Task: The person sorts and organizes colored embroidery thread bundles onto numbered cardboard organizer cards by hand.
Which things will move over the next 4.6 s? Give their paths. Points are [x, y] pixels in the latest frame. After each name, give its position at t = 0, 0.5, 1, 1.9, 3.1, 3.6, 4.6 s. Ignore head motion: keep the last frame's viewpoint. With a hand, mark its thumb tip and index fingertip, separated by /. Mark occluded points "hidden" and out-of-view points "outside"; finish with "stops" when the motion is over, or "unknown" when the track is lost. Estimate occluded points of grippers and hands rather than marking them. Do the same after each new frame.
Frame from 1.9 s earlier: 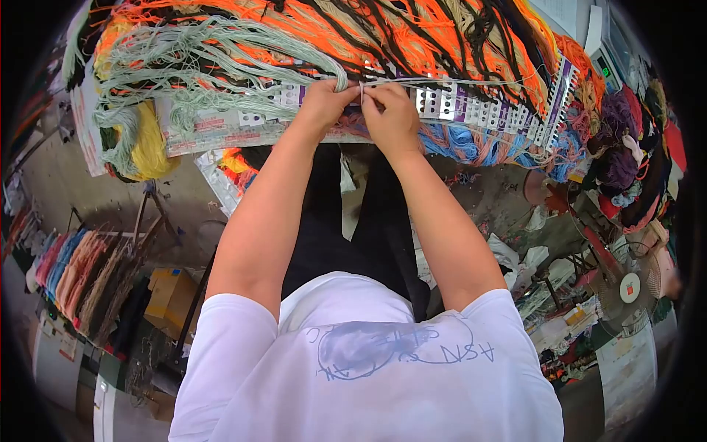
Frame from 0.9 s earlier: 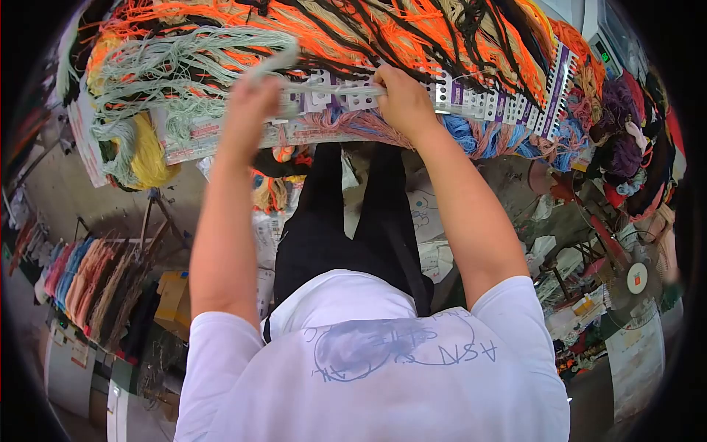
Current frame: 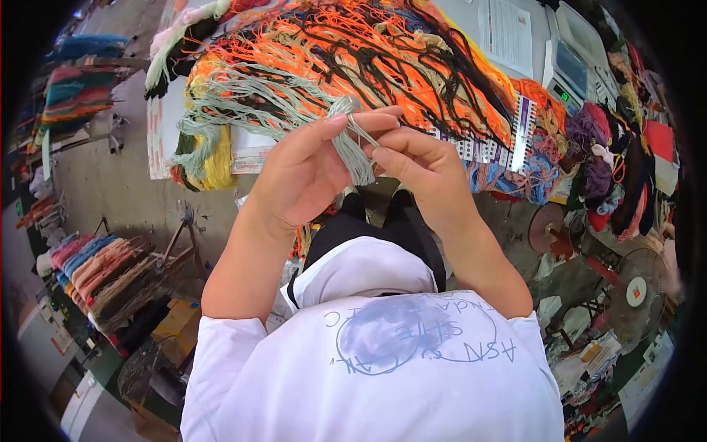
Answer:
pale green embroidery thread bundle: [348, 133] [348, 136] [348, 132] [272, 119] [354, 128] [347, 123] [258, 88]
left hand: [334, 111]/[390, 116] [372, 144]/[398, 127] [360, 127]/[398, 113] [210, 117]/[210, 134] [380, 141]/[379, 144] [360, 129]/[361, 132] [238, 79]/[238, 79]
right hand: [379, 155]/[372, 153] [402, 168]/[383, 176] [414, 159]/[406, 156] [541, 168]/[532, 161] [392, 134]/[393, 136] [397, 139]/[394, 132] [401, 132]/[403, 129]

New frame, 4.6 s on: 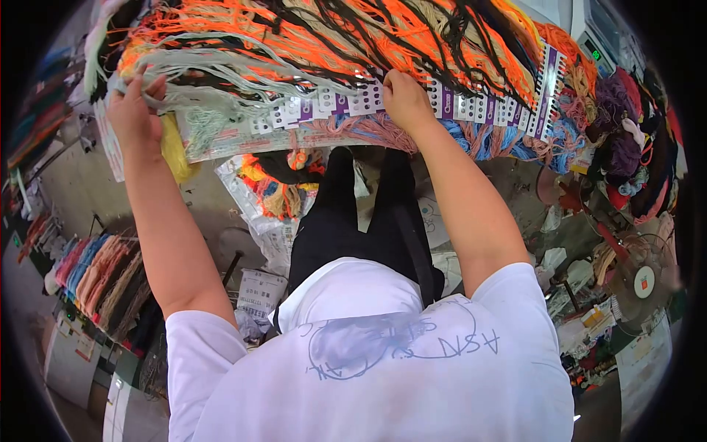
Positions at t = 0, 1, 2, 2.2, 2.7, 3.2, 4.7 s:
pale green embroidery thread bundle: [171, 75] [174, 399] [189, 416] [159, 421] [175, 413] [108, 229] [331, 68]
left hand: [141, 75]/[141, 75] outside/[306, 434] outside/[348, 413] outside/[314, 388] outside/[328, 400] [80, 208]/[86, 216] [376, 90]/[374, 94]
right hand: [387, 87]/[389, 83] [359, 418]/[314, 380] [351, 441]/[336, 404] outside/[341, 430] [381, 436]/[371, 417] [617, 192]/[609, 193] [386, 101]/[382, 96]

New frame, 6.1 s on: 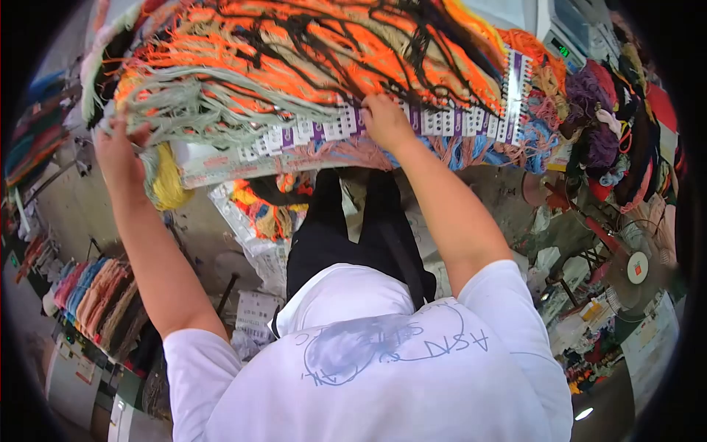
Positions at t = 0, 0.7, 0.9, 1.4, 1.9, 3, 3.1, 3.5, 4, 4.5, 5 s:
pale green embroidery thread bundle: [160, 99] [538, 278] [543, 268] [521, 299] [397, 388] outside outside outside outside outside [381, 441]
left hand: [124, 111]/[123, 115] [564, 303]/[573, 274] [562, 290]/[564, 254] [554, 318]/[569, 248] [445, 424]/[491, 346] outside/[419, 395] outside/[426, 402] outside/[442, 407] outside/[452, 429] outside/[464, 391] outside/[456, 377]
right hand: [366, 111]/[367, 105] [520, 298]/[513, 274] [537, 289]/[528, 262] [522, 310]/[516, 294] [456, 382]/[450, 370] [469, 422]/[441, 420] [469, 424]/[448, 420] [468, 436]/[454, 427] [463, 432]/[456, 428] [428, 440]/[422, 421] [441, 427]/[427, 417]

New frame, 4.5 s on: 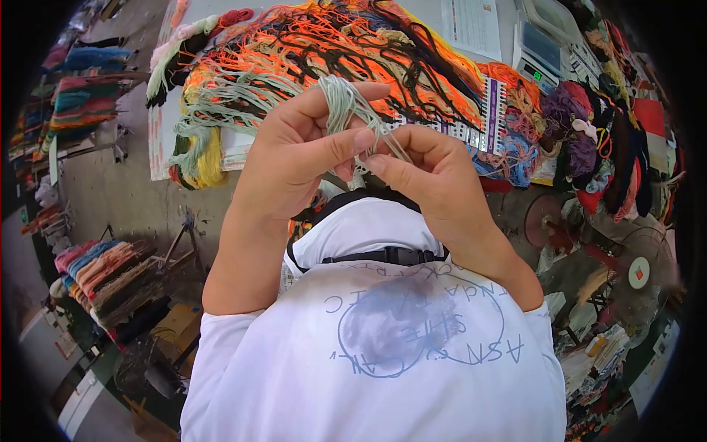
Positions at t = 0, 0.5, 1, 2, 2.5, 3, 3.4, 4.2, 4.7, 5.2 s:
pale green embroidery thread bundle: [342, 103] [338, 97] [334, 91] [342, 77] [365, 76] [277, 105] [262, 90] [343, 118] [330, 110] [359, 110]
white and purple organizer card: hidden hidden hidden hidden hidden hidden hidden [384, 133] [396, 131] [397, 127]
left hand: [371, 133]/[374, 87] [363, 118]/[368, 79] [358, 116]/[366, 76] [345, 92]/[359, 65] [394, 102]/[388, 68] [166, 123]/[164, 129] [269, 92]/[276, 90] [380, 129]/[383, 130] [325, 111]/[330, 112] [382, 123]/[383, 117]
right hand: [375, 163]/[372, 160] [384, 155]/[376, 159] [378, 155]/[377, 152] [393, 131]/[392, 132] [409, 124]/[407, 127] [581, 187]/[579, 188] [554, 161]/[552, 150] [386, 128]/[388, 127] [402, 133]/[403, 125] [400, 130]/[402, 124]

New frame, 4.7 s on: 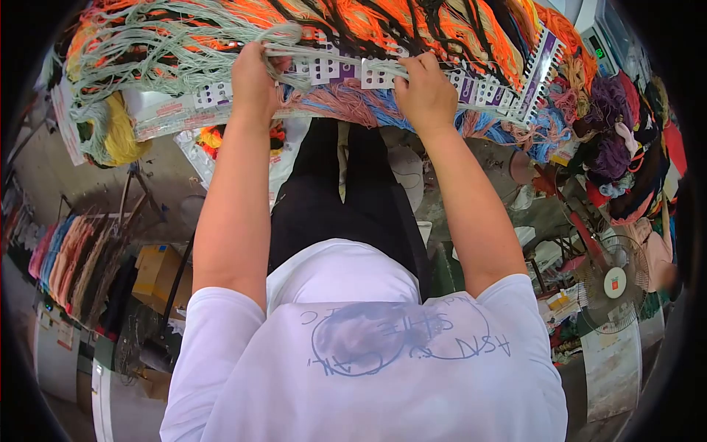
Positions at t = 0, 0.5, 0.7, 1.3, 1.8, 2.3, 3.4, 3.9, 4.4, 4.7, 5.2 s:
pale green embroidery thread bundle: [274, 40] [329, 41] [332, 43] [172, 14] [180, 16] [300, 34] [308, 35] [263, 26] [282, 25] [311, 40] [298, 40]
left hand: [263, 42]/[273, 43] [373, 68]/[374, 57] [378, 77]/[371, 71] [143, 14]/[133, 24] [217, 32]/[222, 18] [350, 69]/[342, 62] [354, 73]/[347, 59] [257, 51]/[252, 50] [328, 47]/[327, 40] [354, 70]/[343, 61] [331, 73]/[315, 66]
right hand: [402, 80]/[405, 66] [402, 81]/[407, 71] [401, 74]/[405, 61] [391, 67]/[400, 49] [397, 64]/[401, 54] [412, 38]/[401, 48] [421, 34]/[405, 45] [420, 35]/[404, 46] [418, 36]/[406, 46] [375, 70]/[381, 66] [369, 76]/[379, 66]

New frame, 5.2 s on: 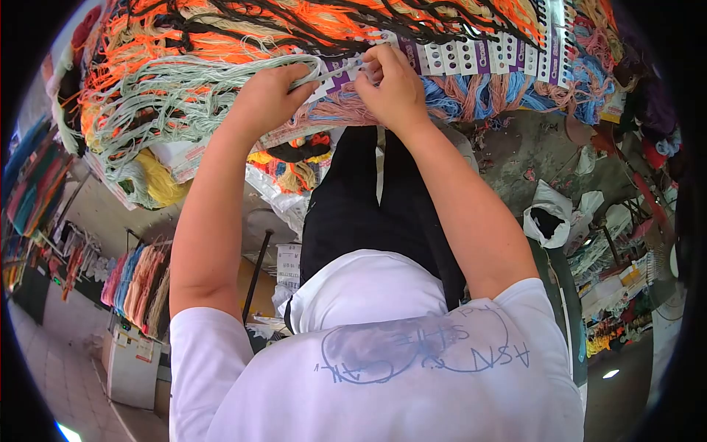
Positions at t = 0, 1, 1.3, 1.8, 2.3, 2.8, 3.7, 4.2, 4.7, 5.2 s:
pale green embroidery thread bundle: [271, 66] [233, 90] [214, 99] [276, 70] [258, 69] [248, 67] [141, 150] [135, 146] [105, 188] [210, 117]
left hand: [316, 88]/[301, 85] [235, 104]/[254, 103] [200, 116]/[219, 107] [333, 78]/[321, 68] [299, 70]/[289, 68] [260, 64]/[279, 68] [91, 214]/[95, 213] [97, 190]/[103, 190] [39, 298]/[45, 303] [260, 106]/[268, 102]
right hand: [361, 76]/[367, 62] [350, 81]/[355, 79] [348, 82]/[351, 80] [353, 74]/[353, 74] [366, 71]/[368, 58] [339, 82]/[351, 73] [340, 76]/[346, 75] [351, 70]/[357, 69] [350, 67]/[351, 70] [349, 70]/[349, 73]

